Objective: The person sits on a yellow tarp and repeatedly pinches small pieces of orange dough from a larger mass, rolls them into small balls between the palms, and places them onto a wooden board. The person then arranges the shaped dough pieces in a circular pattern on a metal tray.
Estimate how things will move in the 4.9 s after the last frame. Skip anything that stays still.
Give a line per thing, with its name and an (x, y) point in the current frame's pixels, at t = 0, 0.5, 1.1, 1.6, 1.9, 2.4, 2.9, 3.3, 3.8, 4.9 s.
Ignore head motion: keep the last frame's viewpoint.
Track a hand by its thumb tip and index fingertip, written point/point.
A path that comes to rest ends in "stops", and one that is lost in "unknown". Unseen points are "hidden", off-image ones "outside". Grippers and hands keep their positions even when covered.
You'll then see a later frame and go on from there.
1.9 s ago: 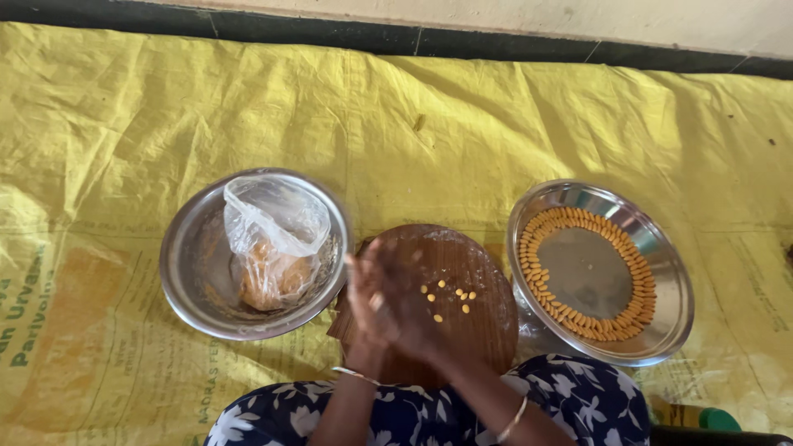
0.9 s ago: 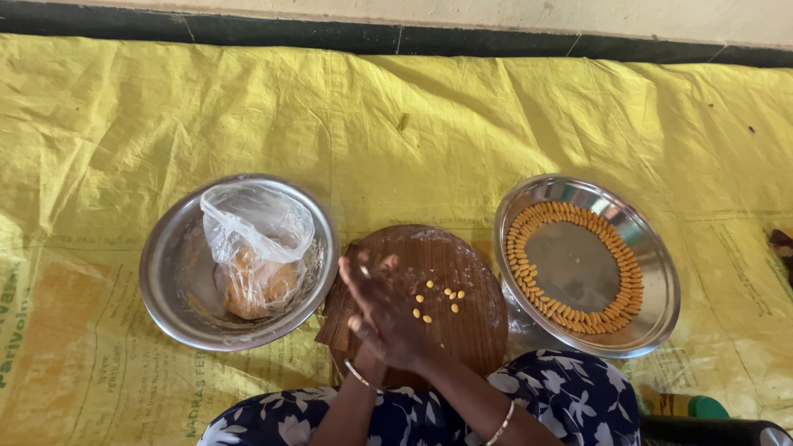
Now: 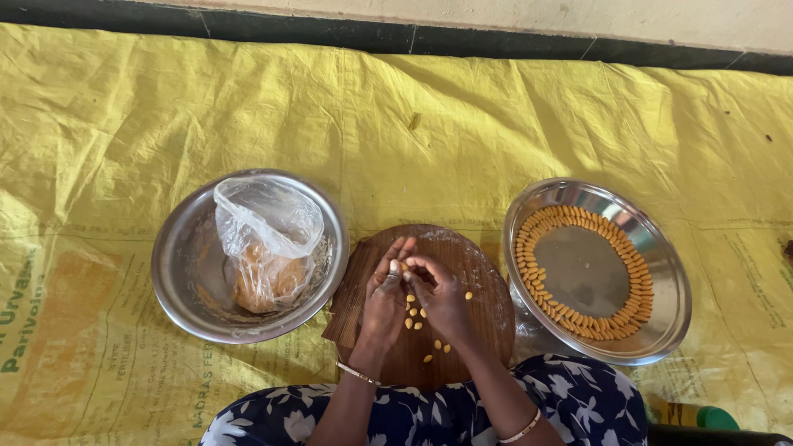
small orange dough piece: hidden hidden hidden (407, 286) (403, 290) (395, 298) hidden hidden hidden hidden
left hand: (395, 262)/(403, 240) (411, 270)/(413, 261) (412, 273)/(413, 265) (385, 260)/(393, 257) (386, 256)/(403, 265) (388, 251)/(405, 235) (356, 258)/(363, 249) (343, 261)/(364, 237) (324, 269)/(360, 230) (378, 279)/(393, 256)
right hand: (408, 278)/(406, 263) (419, 276)/(413, 261) (420, 275)/(418, 268) (414, 291)/(407, 281) (396, 303)/(396, 296) (412, 263)/(411, 232) (392, 305)/(381, 262) (356, 308)/(354, 241) (355, 322)/(349, 262) (387, 275)/(381, 232)

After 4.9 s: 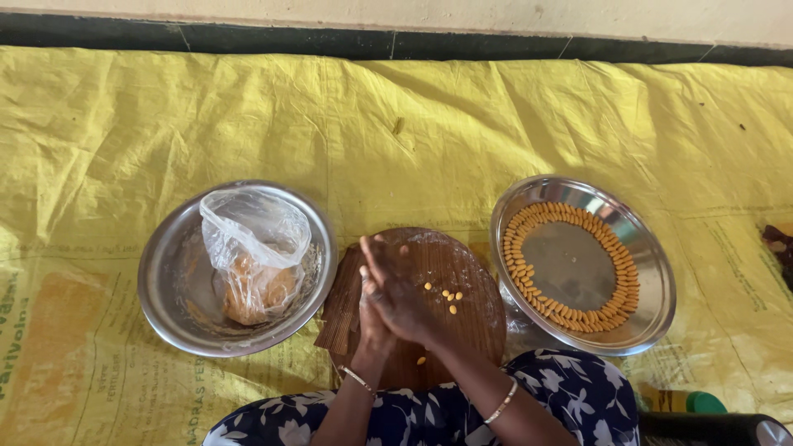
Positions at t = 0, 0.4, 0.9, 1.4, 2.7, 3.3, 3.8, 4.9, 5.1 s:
small orange dough piece: hidden hidden hidden hidden (468, 263) (455, 269) (456, 273) hidden hidden
left hand: (368, 281)/(383, 258) (387, 276)/(395, 264) (388, 286)/(407, 256) (363, 271)/(394, 252) (385, 268)/(386, 252) (409, 313)/(415, 298) (417, 311)/(417, 296) (414, 287)/(407, 286) (404, 289)/(404, 276)
right hand: (375, 276)/(368, 234) (433, 247)/(422, 212) (370, 300)/(363, 247) (370, 271)/(372, 231) (469, 259)/(465, 257) (457, 271)/(454, 263) (458, 273)/(455, 267) (473, 308)/(463, 287) (463, 290)/(465, 283)

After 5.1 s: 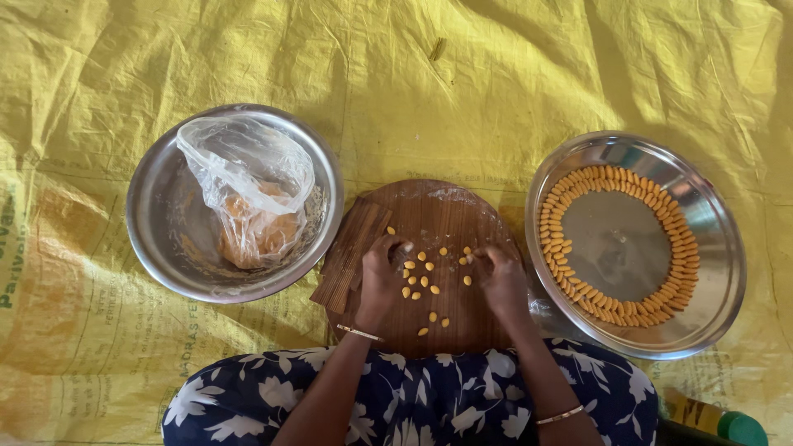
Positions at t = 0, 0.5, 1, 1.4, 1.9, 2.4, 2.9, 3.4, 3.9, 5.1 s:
left hand: (406, 255)/(407, 242) (404, 253)/(401, 242) (402, 253)/(400, 242) (411, 280)/(404, 255) (400, 248)/(402, 241) (392, 269)/(393, 251) (398, 241)/(390, 240) (397, 247)/(391, 244) (395, 244)/(392, 238) (401, 268)/(399, 260)
right hand: (477, 261)/(482, 253) (464, 253)/(459, 244) (473, 266)/(462, 245) (471, 262)/(460, 240) (456, 262)/(453, 242) (447, 271)/(445, 246) (413, 307)/(401, 286) (422, 293)/(411, 284) (431, 268)/(421, 256) (475, 285)/(468, 278)

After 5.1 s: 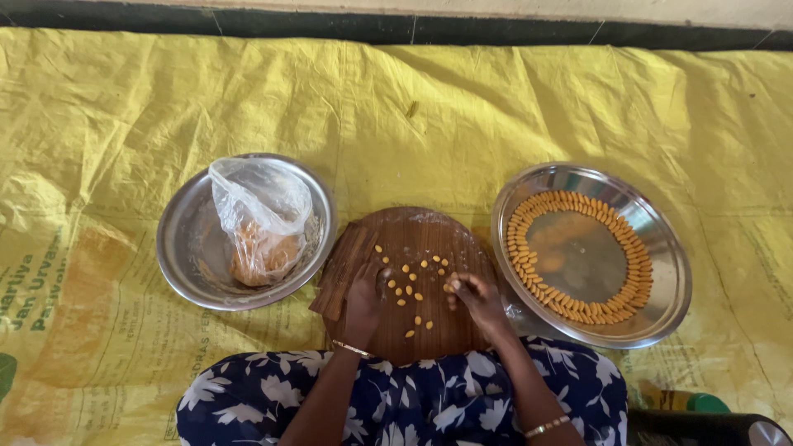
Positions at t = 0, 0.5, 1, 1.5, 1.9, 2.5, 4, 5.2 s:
left hand: (386, 275)/(384, 267) (384, 266)/(381, 260) (380, 275)/(377, 264) (383, 268)/(383, 264) (379, 277)/(378, 251) (408, 318)/(406, 311) (400, 274)/(396, 265) (400, 279)/(399, 273)
right hand: (455, 289)/(449, 284) (443, 271)/(439, 266) (440, 271)/(437, 273) (442, 295)/(429, 272) (407, 303)/(403, 285) (437, 265)/(436, 256) (424, 305)/(409, 288) (439, 274)/(434, 275)

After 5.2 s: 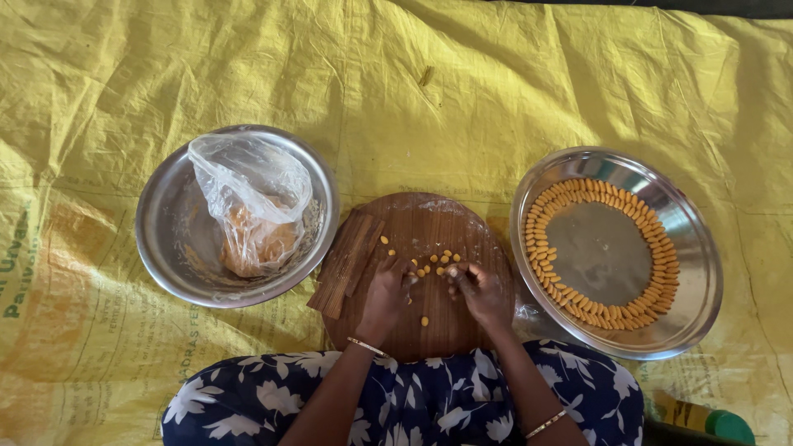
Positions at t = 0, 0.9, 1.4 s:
right hand: (452, 272)/(446, 270) (437, 278)/(437, 270) (468, 260)/(467, 256)

